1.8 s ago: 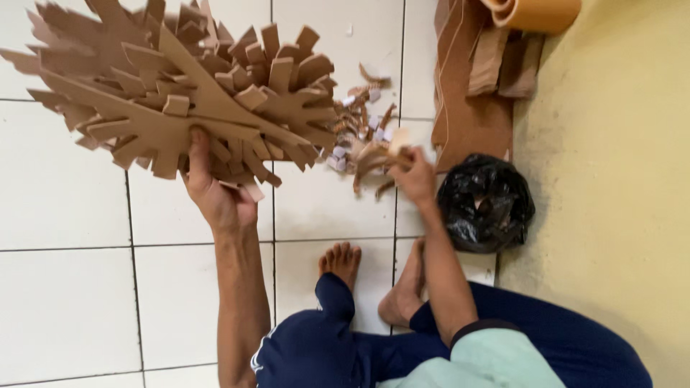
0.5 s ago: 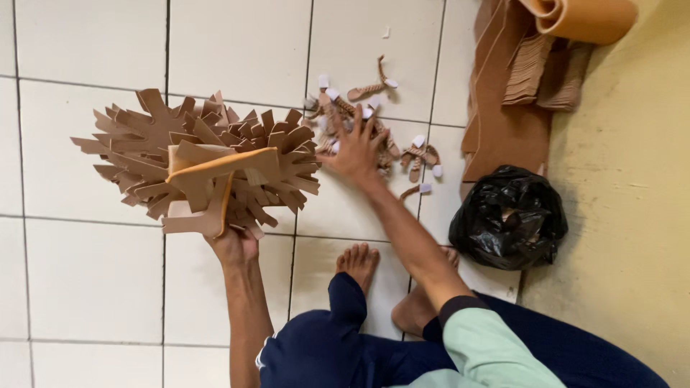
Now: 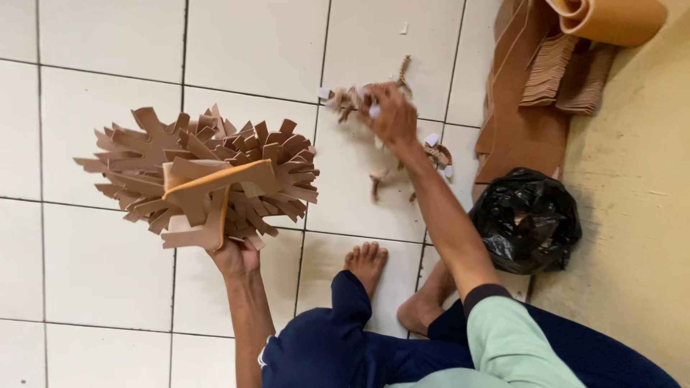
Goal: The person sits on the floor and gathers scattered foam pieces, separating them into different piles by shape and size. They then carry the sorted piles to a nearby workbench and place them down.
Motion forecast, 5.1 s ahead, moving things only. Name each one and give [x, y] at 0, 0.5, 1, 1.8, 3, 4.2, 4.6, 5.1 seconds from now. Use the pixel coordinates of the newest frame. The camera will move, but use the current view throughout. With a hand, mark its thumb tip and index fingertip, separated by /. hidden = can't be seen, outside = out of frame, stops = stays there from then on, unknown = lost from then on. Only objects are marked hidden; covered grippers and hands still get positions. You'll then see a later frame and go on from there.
large stack of tan branched foam cutouts: [203, 172] [194, 179] [158, 205] [131, 226] [129, 204] [113, 236] [121, 215] [139, 187]
bunch of angular orange-edged foam pieces: [210, 194] [198, 201] [161, 230] [134, 258] [135, 231] [114, 265] [117, 242] [140, 220]
large bunch of small white-tipped brown strips: [361, 105] [341, 150] [316, 113] [280, 127] [399, 78] [284, 150] [334, 139] [394, 170]
left hand: [214, 214]/[209, 199] [199, 221]/[204, 205] [173, 249]/[183, 226] [149, 276]/[176, 257] [149, 251]/[170, 225] [133, 281]/[150, 255] [130, 264]/[146, 237] [155, 248]/[170, 224]
right hand: [347, 107]/[363, 90] [299, 155]/[299, 132] [291, 134]/[298, 98] [272, 134]/[270, 121] [371, 88]/[386, 72] [271, 142]/[262, 133] [336, 123]/[324, 111] [357, 180]/[399, 140]

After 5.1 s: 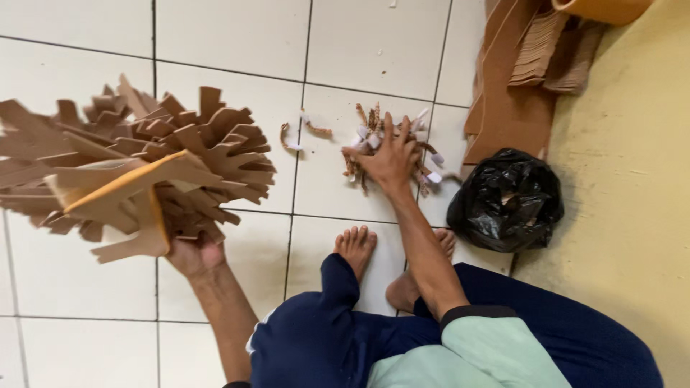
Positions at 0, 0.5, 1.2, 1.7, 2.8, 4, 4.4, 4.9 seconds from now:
large stack of tan branched foam cutouts: [129, 160] [141, 144] [71, 186] [27, 262] [139, 146] hidden hidden hidden
bunch of angular orange-edged foam pieces: [132, 194] [138, 180] [68, 224] [28, 308] [145, 181] hidden hidden hidden
large bunch of small white-tipped brown strips: [383, 145] [365, 150] [297, 135] [215, 153] [331, 135] [435, 3] hidden hidden
left hand: [149, 222]/[162, 198] [154, 203]/[180, 174] [105, 246]/[117, 215] [60, 319]/[60, 286] [150, 194]/[170, 171] unknown
right hand: [347, 154]/[388, 115] [348, 149]/[353, 130] [286, 142]/[276, 116] [203, 161]/[194, 149] [309, 144]/[318, 122] outside unknown

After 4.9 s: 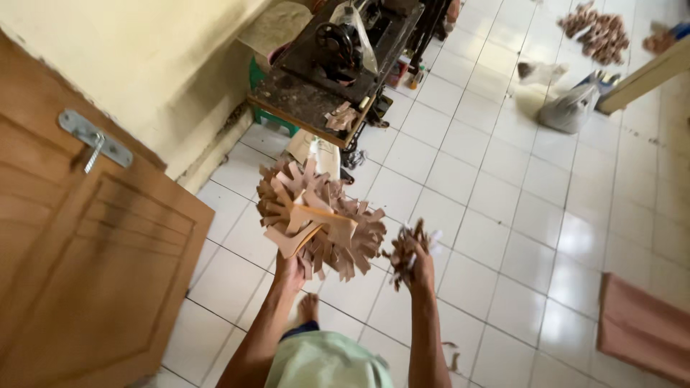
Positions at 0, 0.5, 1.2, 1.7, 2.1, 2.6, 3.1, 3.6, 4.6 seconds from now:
large stack of tan branched foam cutouts: [320, 219] [281, 141] [260, 89] [255, 74] [260, 74] [257, 81] [297, 91] [371, 62] outside
bunch of angular orange-edged foam pieces: [313, 223] [271, 154] [250, 107] [257, 97] [269, 98] [283, 109] [387, 135] [473, 108] outside
large bunch of small white-tipped brown strips: [410, 251] [337, 110] [324, 101] [325, 96] [325, 96] [325, 96] [325, 96] [325, 96] hidden
left hand: [302, 219]/[307, 226] [262, 147]/[272, 149] [244, 92]/[252, 94] [245, 78]/[251, 81] [255, 83]/[258, 83] [252, 87]/[251, 93] [273, 96]/[273, 92] [354, 76]/[349, 73] outside
right hand: [408, 234]/[404, 228] [333, 123]/[326, 131] [303, 101]/[328, 89] [294, 77]/[308, 72] [268, 91]/[277, 80] [281, 108]/[291, 108] [388, 126]/[389, 130] [477, 98]/[480, 103] outside

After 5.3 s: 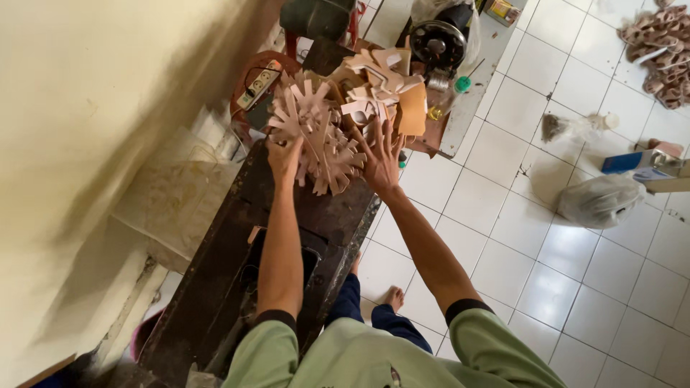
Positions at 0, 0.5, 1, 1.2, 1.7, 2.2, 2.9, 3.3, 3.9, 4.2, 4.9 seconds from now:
large stack of tan branched foam cutouts: [313, 131] [311, 134] [328, 137] [324, 137] [339, 174] hidden hidden hidden hidden hidden hidden
left hand: [303, 124]/[286, 131] [307, 130]/[260, 116] [325, 111]/[289, 92] [321, 116]/[274, 99] [434, 256]/[436, 241] outside outside outside outside outside outside
right hand: [341, 153]/[346, 109] [361, 134]/[368, 114] [373, 157]/[386, 135] [373, 160]/[387, 140] [420, 298]/[435, 290] outside outside outside outside outside outside

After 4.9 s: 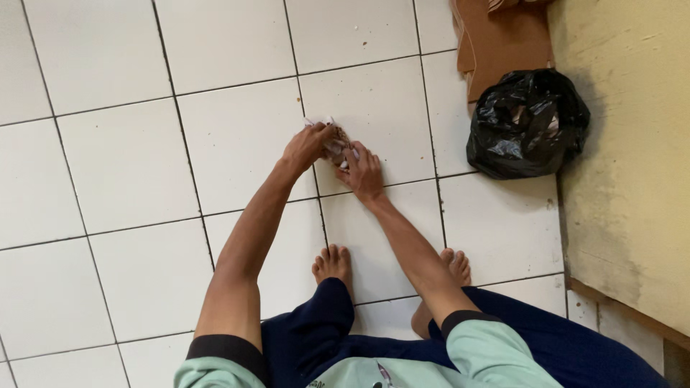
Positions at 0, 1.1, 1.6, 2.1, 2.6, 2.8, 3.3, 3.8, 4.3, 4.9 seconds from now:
small bunch of white-tipped brown strips: [334, 145] [354, 149] [341, 164] [367, 168] [364, 121] [414, 89] [366, 336] hidden hidden outside
left hand: [340, 152]/[349, 117] [291, 116]/[277, 100] [354, 125]/[341, 131] [315, 176]/[305, 157] [380, 103]/[368, 117] [425, 26]/[436, 48] unknown
right hand: [323, 161]/[333, 132] [334, 132]/[349, 128] [330, 153]/[329, 158] [344, 146]/[349, 150] [359, 70]/[349, 81] outside/[404, 7] unknown

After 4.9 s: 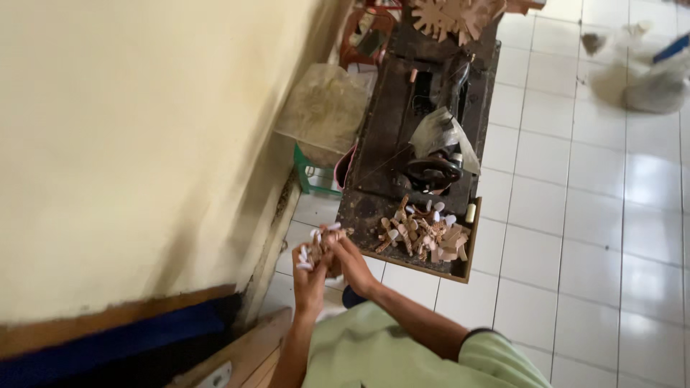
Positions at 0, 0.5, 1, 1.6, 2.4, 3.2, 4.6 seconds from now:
small bunch of white-tipped brown strips: [321, 246] [365, 144] [405, 78] [442, 35] [408, 96] [448, 239] [401, 199]
left hand: [327, 254]/[313, 244] [367, 154]/[366, 144] [411, 88]/[411, 85] [453, 9]/[452, 19] [465, 55]/[468, 57] [452, 73]/[447, 71] [300, 133]/[292, 144]
right hand: [335, 238]/[324, 229] [377, 144]/[373, 139] [411, 60]/[407, 61] [446, 6]/[475, 28] [417, 90]/[421, 95] [454, 238]/[465, 278] [337, 174]/[340, 175]

